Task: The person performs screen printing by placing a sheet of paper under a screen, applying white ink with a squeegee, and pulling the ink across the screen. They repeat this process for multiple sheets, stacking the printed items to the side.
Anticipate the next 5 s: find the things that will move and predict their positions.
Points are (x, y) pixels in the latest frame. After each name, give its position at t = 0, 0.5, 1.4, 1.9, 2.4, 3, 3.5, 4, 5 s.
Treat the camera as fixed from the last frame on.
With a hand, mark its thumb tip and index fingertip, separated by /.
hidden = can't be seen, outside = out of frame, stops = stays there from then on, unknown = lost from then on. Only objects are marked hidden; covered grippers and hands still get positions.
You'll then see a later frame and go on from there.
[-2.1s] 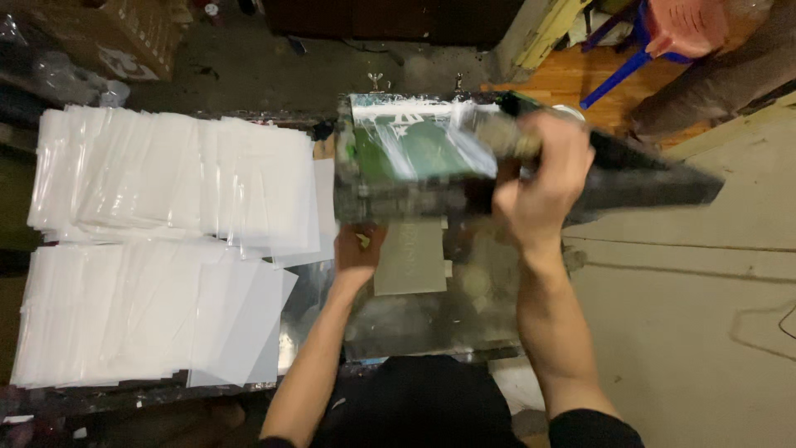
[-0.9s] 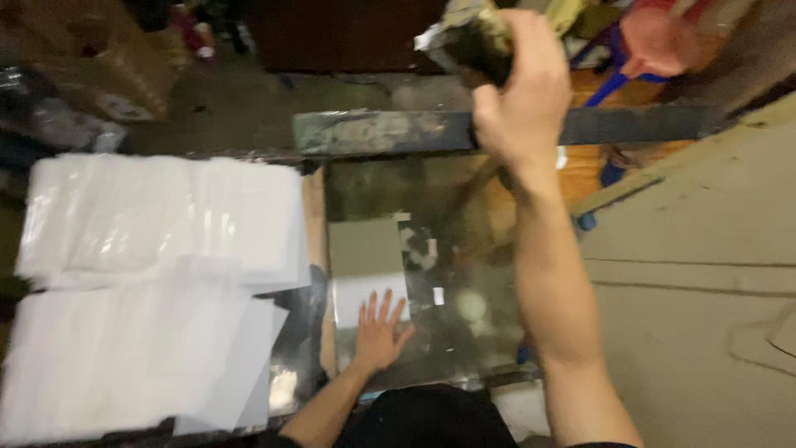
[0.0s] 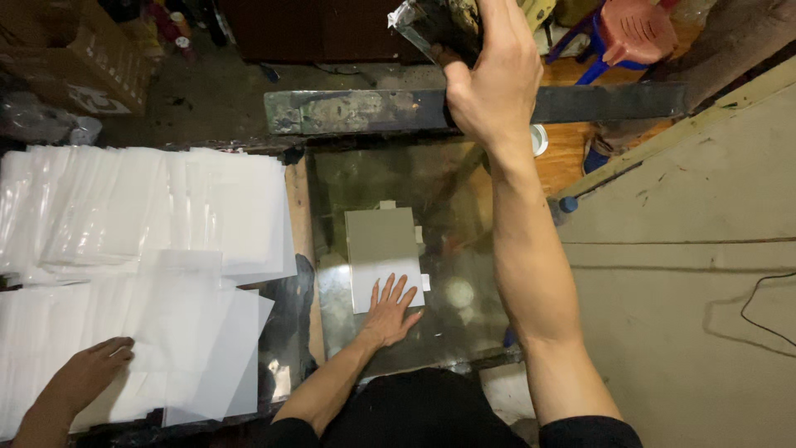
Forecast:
screen printing frame: (448, 115) (421, 218) (416, 239) (413, 237) (413, 231) (437, 193) (467, 111) (444, 93) (461, 95)
ink-stained squeegee: (442, 25) (409, 285) (394, 291) (393, 304) (386, 217) (452, 202) (462, 14) outside (459, 28)
translucent white sheet: (384, 259) hidden hidden hidden hidden (392, 286) (344, 305) (200, 320) (19, 385)
left hand: (421, 313)/(415, 289) (380, 335)/(362, 317) (372, 371)/(351, 349) (365, 364)/(339, 368) (362, 362)/(342, 369) (361, 270)/(342, 261) (302, 315)/(292, 316) (193, 338)/(171, 339) (408, 315)/(400, 289)
right hand: (456, 58)/outside (434, 292)/(422, 268) (405, 290)/(386, 278) (408, 309)/(391, 287) (398, 238)/(383, 217) (465, 205)/(465, 186) (481, 70)/outside (478, 44)/outside (479, 58)/(499, 41)

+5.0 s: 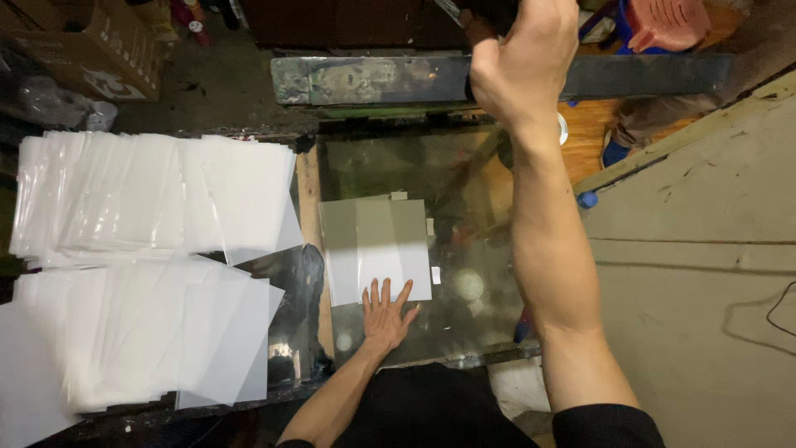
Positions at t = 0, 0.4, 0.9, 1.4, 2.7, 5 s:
screen printing frame: (479, 85) (472, 92) (443, 213) (429, 229) (435, 218) hidden
ink-stained squeegee: (479, 12) (478, 24) (435, 253) (401, 269) (432, 301) hidden
translucent white sheet: (393, 250) (398, 250) (404, 299) stops
translucent white sheet: (354, 251) (360, 251) hidden hidden hidden (399, 251)
left hand: (417, 309)/(409, 282) (417, 305)/(413, 281) (389, 331)/(351, 292) (376, 355)/(358, 346) (366, 348)/(339, 312) (405, 294)/(394, 269)
right hand: (500, 46)/(522, 27) (494, 52)/(516, 37) (456, 257)/(445, 238) (415, 283)/(400, 261) (456, 310)/(443, 287) unknown

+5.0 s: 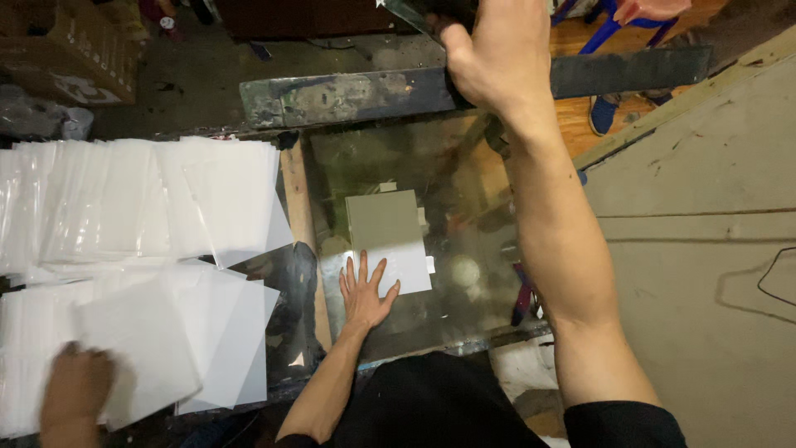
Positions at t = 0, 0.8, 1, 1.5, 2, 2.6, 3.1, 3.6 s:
screen printing frame: hidden (454, 124) (429, 184) (420, 221) (418, 214) (418, 215) (425, 191) (475, 104)
ink-stained squeegee: hidden (434, 43) (436, 184) (396, 302) (384, 181) (385, 180) (442, 243) hidden
translucent white sheet: (388, 243) (385, 241) (391, 275) hidden hidden hidden hidden (359, 258)
left hand: (397, 285)/(384, 261) (400, 287)/(382, 256) (384, 305)/(368, 294) (373, 353)/(355, 331) (377, 352)/(351, 338) (375, 352)/(348, 340) (368, 313)/(338, 287) (329, 277)/(318, 283)

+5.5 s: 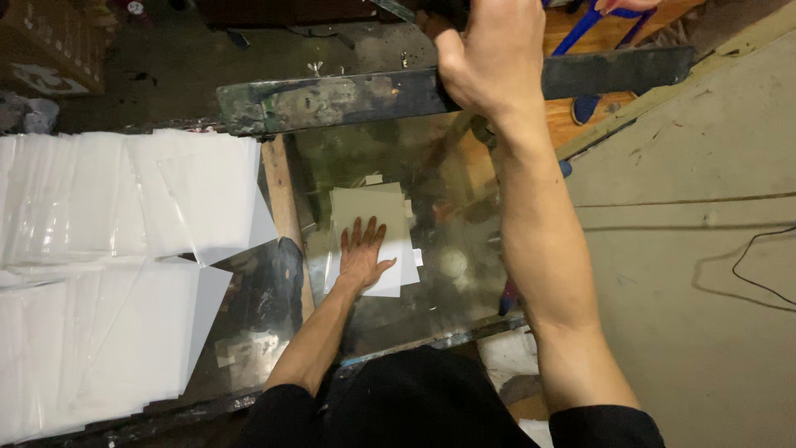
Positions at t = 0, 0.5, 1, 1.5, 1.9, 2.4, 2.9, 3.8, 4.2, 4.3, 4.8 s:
screen printing frame: hidden (423, 181) (407, 210) (407, 208) (404, 215) (417, 190) (467, 119) hidden hidden hidden (434, 63)
ink-stained squeegee: hidden (417, 211) (390, 268) (380, 252) (364, 180) (418, 236) (427, 26) hidden hidden hidden hidden
translucent white sheet: (367, 243) (375, 289) hidden hidden hidden hidden (368, 246) (201, 321) (196, 333) stops
translucent white sheet: (383, 231) (388, 277) (388, 277) (388, 277) (388, 277) (388, 277) (388, 277) (388, 277) (398, 234) (390, 232) (377, 243)
left hand: (394, 260)/(383, 226) (381, 298)/(356, 269) (364, 345)/(347, 326) (359, 346)/(332, 336) (352, 344)/(338, 342) (326, 293)/(303, 267) (332, 270)/(327, 272) (282, 306)/(271, 300) (370, 297)/(362, 276) (373, 300)/(367, 276) (375, 299)/(369, 273)

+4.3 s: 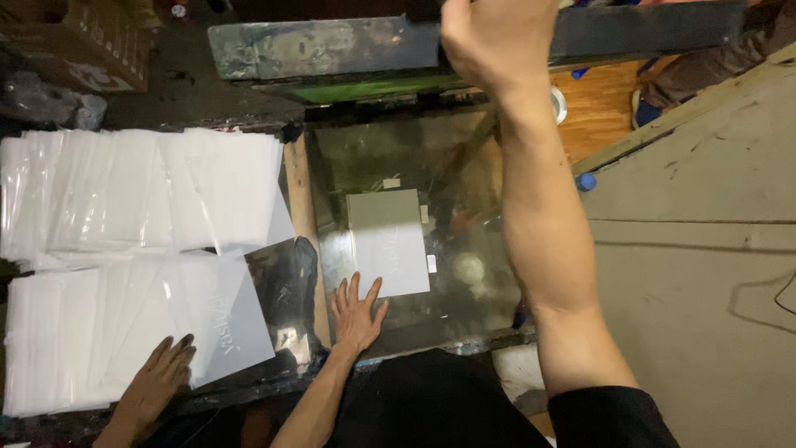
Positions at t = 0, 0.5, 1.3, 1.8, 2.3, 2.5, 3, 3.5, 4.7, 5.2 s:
screen printing frame: hidden (447, 71) (423, 225) (424, 220) (419, 219) (423, 219) (448, 141) (432, 95) (443, 73) (445, 92)
ink-stained squeegee: hidden hidden (404, 116) (397, 283) (384, 216) (403, 292) (460, 65) outside outside outside
translucent white sheet: (388, 243) (373, 254) hidden hidden hidden hidden (377, 256) (134, 346) outside hidden
left hand: (384, 304)/(379, 279) (385, 303)/(381, 277) (375, 352)/(357, 330) (371, 349)/(344, 332) (372, 349)/(342, 338) (369, 347)/(331, 354) (369, 250)/(337, 246) (175, 354)/(147, 368) (429, 299)/(426, 273) (423, 294)/(418, 265)

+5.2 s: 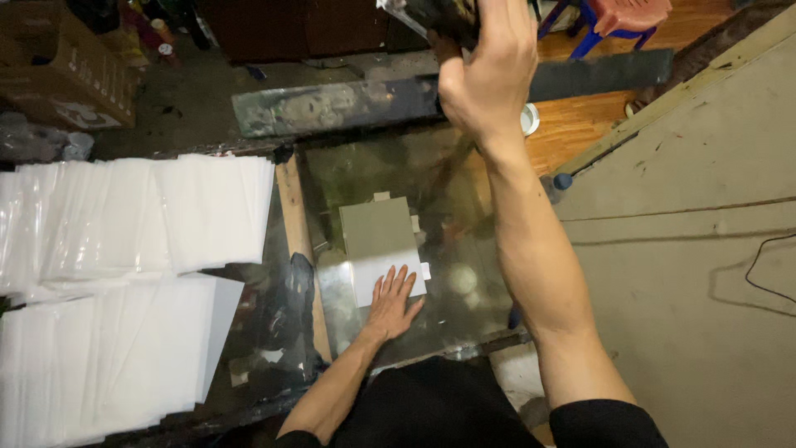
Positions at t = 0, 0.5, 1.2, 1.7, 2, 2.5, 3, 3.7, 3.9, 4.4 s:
screen printing frame: (429, 100) (409, 226) (407, 227) (415, 225) (416, 195) (438, 115) (435, 104) (441, 97) (440, 103) (437, 128)
ink-stained squeegee: (435, 17) (414, 277) (391, 289) (392, 289) (446, 244) (464, 32) (470, 17) (457, 28) (448, 29) (445, 58)
translucent white sheet: (382, 251) hidden hidden hidden hidden (338, 300) (129, 362) hidden hidden hidden
left hand: (422, 301)/(414, 274) (367, 353)/(346, 351) (365, 354)/(347, 358) (353, 351)/(346, 362) (340, 336)/(330, 284) (302, 330)/(301, 331) (165, 316)/(136, 309) (427, 292)/(414, 269) (427, 288)/(416, 266) (417, 291)/(408, 271)
right hand: (456, 59)/outside (430, 291)/(422, 263) (409, 288)/(390, 273) (412, 297)/(394, 272) (460, 254)/(460, 231) (482, 73)/(476, 25) (472, 42)/(474, 11) (471, 55)/(486, 17) (458, 52)/(472, 13) (457, 81)/(471, 45)

